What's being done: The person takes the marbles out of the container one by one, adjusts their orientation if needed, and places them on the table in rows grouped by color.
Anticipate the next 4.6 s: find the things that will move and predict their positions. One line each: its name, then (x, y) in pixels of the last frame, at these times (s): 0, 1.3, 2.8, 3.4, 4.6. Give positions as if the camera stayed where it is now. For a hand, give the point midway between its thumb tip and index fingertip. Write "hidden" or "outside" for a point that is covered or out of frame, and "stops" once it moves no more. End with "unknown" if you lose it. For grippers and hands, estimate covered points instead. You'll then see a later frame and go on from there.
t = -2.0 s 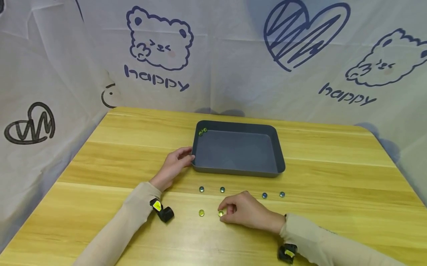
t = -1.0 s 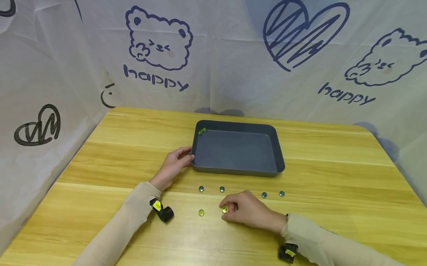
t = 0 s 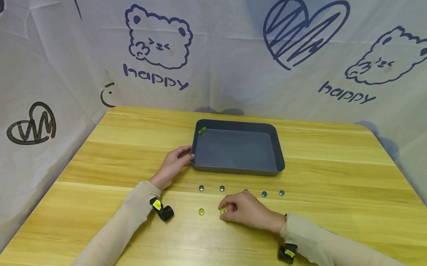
yellow glass marble: (204, 129) (204, 129) (204, 130) (215, 120) (247, 160)
right hand: (217, 210) (206, 121) (203, 128) (215, 122) (246, 159)

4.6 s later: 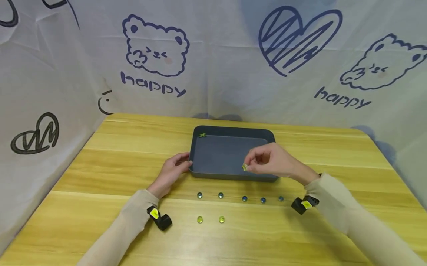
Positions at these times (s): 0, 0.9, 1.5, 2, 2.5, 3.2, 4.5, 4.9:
yellow glass marble: (245, 167) (254, 218) (248, 226) stops
right hand: (244, 166) (253, 214) (247, 221) (244, 219) (244, 221) (244, 223) (218, 129) (210, 130)

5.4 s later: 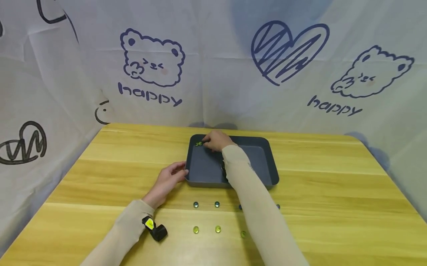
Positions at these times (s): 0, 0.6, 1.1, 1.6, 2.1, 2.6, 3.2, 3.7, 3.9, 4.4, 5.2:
yellow glass marble: (200, 143) (198, 144) (198, 142) (199, 140) (223, 136) (247, 197) (267, 233) stops
right hand: (202, 143) (198, 144) (196, 146) (198, 141) (221, 139) (246, 195) (263, 228) (261, 234) stops

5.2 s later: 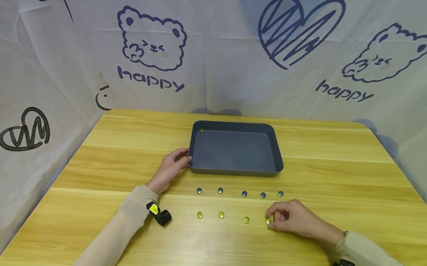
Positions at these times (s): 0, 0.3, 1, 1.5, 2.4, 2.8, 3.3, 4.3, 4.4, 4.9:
right hand: (263, 217) (264, 218) (264, 218) (265, 214) (242, 134) (217, 124) (204, 125) (197, 133) (197, 132) (204, 126)

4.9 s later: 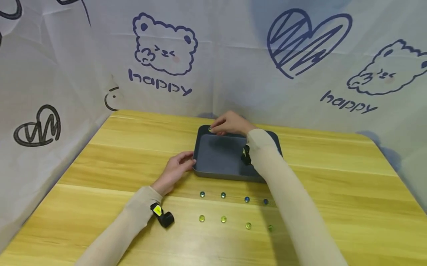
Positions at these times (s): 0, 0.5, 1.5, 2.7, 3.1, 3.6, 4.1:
yellow glass marble: (211, 130) (230, 136) (287, 212) (291, 229) stops
right hand: (210, 130) (229, 138) (282, 208) (286, 227) stops

